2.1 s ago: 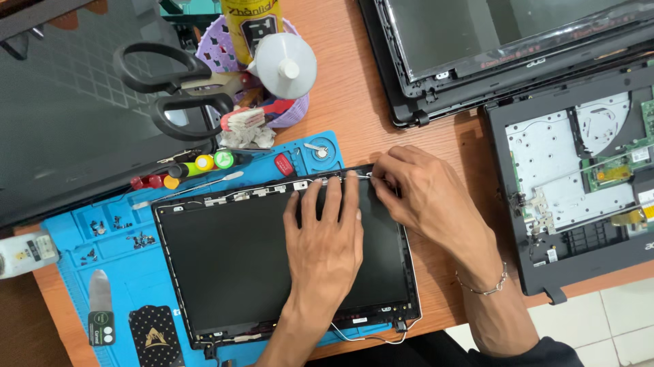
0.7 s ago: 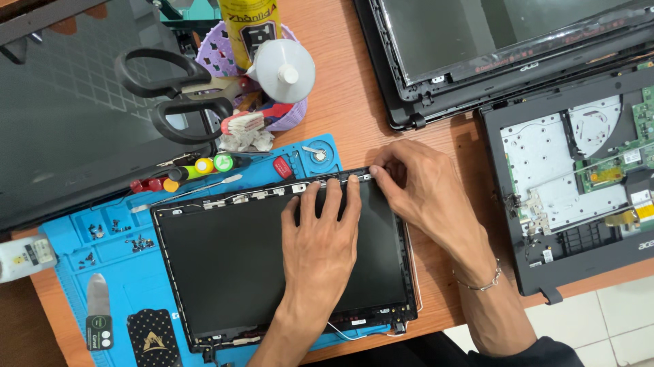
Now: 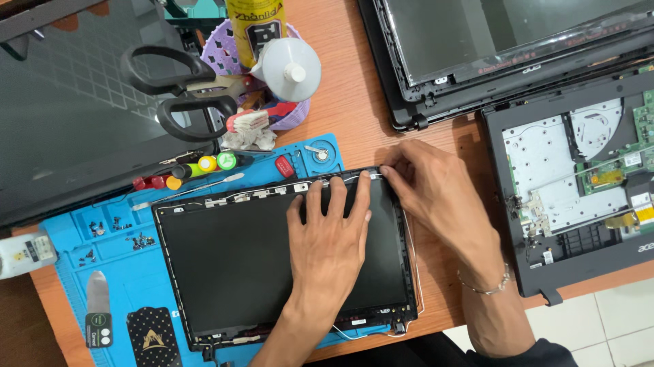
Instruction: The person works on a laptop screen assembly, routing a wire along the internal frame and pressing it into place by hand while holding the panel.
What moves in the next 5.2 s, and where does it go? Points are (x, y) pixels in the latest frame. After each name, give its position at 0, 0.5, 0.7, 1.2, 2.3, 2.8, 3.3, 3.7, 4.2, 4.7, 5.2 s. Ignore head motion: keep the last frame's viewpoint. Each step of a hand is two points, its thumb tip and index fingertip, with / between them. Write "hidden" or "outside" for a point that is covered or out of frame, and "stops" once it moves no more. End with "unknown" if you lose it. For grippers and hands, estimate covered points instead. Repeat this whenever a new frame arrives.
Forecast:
left hand: (365, 215)/(364, 177) (376, 214)/(367, 174) (380, 215)/(378, 175) (385, 210)/(385, 171) (381, 211)/(393, 168) (380, 207)/(386, 168) (374, 211)/(385, 169) stops
right hand: (386, 170)/(395, 163) (405, 181)/(409, 171) (403, 182)/(405, 170) (402, 181)/(402, 168) (401, 204)/(397, 178) (404, 201)/(402, 176) (398, 205)/(396, 174) (403, 197)/(396, 171) (396, 203)/(396, 170) (391, 211)/(395, 175) (393, 211)/(396, 173)

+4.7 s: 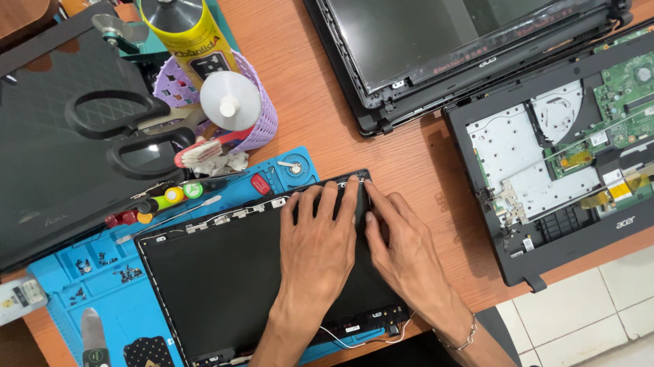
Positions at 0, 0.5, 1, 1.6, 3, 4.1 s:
left hand: (353, 221)/(353, 178) (351, 223)/(356, 180) (352, 221)/(356, 179) (353, 219)/(356, 179) (335, 237)/(330, 206) (346, 229)/(331, 196)
right hand: (370, 218)/(369, 183) (372, 219)/(370, 181) (375, 214)/(376, 188) (368, 209)/(366, 180) (374, 176)/(367, 169) (369, 183)/(365, 163)

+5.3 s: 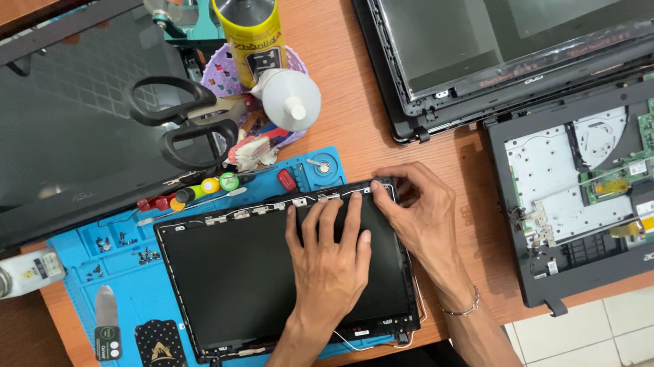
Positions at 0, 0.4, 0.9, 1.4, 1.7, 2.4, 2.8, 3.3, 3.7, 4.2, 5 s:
thin white wire: (407, 243) (407, 244) (408, 247) (410, 252) (411, 253) (410, 254) (409, 261) (407, 260) (409, 260) (411, 258) (418, 259)
right hand: (374, 186)/(380, 173) (396, 211)/(416, 208) (399, 221)/(408, 218) (405, 218)/(405, 209) (399, 227)/(408, 223) (397, 218)/(405, 199) (382, 195)/(390, 188) (375, 187)/(380, 179) (376, 185)/(382, 179) (384, 192)/(385, 186) (399, 207)/(402, 191)

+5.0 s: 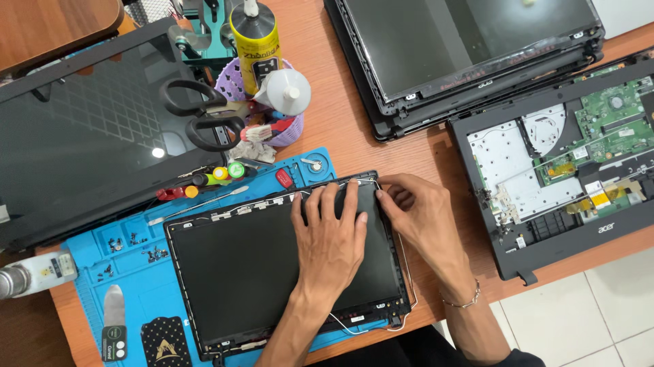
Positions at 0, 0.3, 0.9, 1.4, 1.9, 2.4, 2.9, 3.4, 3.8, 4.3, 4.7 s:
left hand: (366, 217)/(353, 183) (368, 218)/(353, 183) (370, 217)/(353, 181) (375, 212)/(369, 179) (370, 207)/(375, 176) (353, 199)/(375, 172) (344, 194)/(375, 173) (341, 198)/(372, 172) (340, 197)/(366, 175) (350, 207)/(366, 179) (353, 209)/(369, 178)
right hand: (380, 192)/(381, 179) (382, 193)/(379, 177) (381, 195)/(378, 173) (382, 196)/(381, 181) (382, 205)/(383, 185) (380, 211)/(381, 188) (378, 213)/(378, 181) (380, 215)/(378, 184) (379, 212)/(376, 187) (380, 194)/(383, 180) (383, 188)/(385, 177)

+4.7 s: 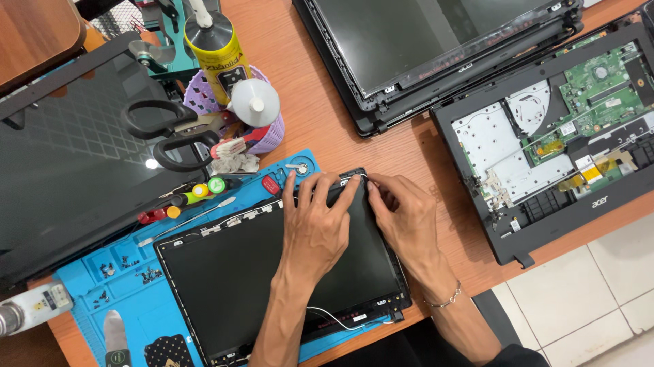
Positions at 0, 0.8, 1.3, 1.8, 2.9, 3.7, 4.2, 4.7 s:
right hand: (370, 186)/(371, 175) (370, 185)/(372, 176) (369, 204)/(367, 182) (365, 206)/(364, 182) (370, 222)/(368, 197) (374, 209)/(381, 205) (376, 207)/(386, 204) (376, 209)/(381, 201)

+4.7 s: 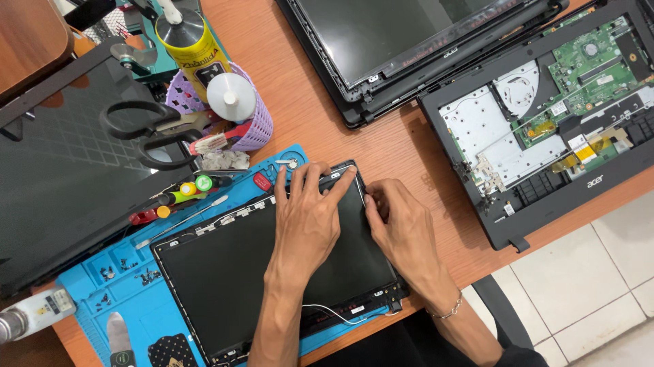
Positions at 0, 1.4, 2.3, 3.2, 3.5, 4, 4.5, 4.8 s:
right hand: (366, 198)/(371, 190) (368, 228)/(361, 175) (371, 213)/(369, 193) (365, 213)/(359, 185) (369, 208)/(364, 191) (375, 204)/(372, 189) (372, 213)/(365, 192) (369, 218)/(364, 195)

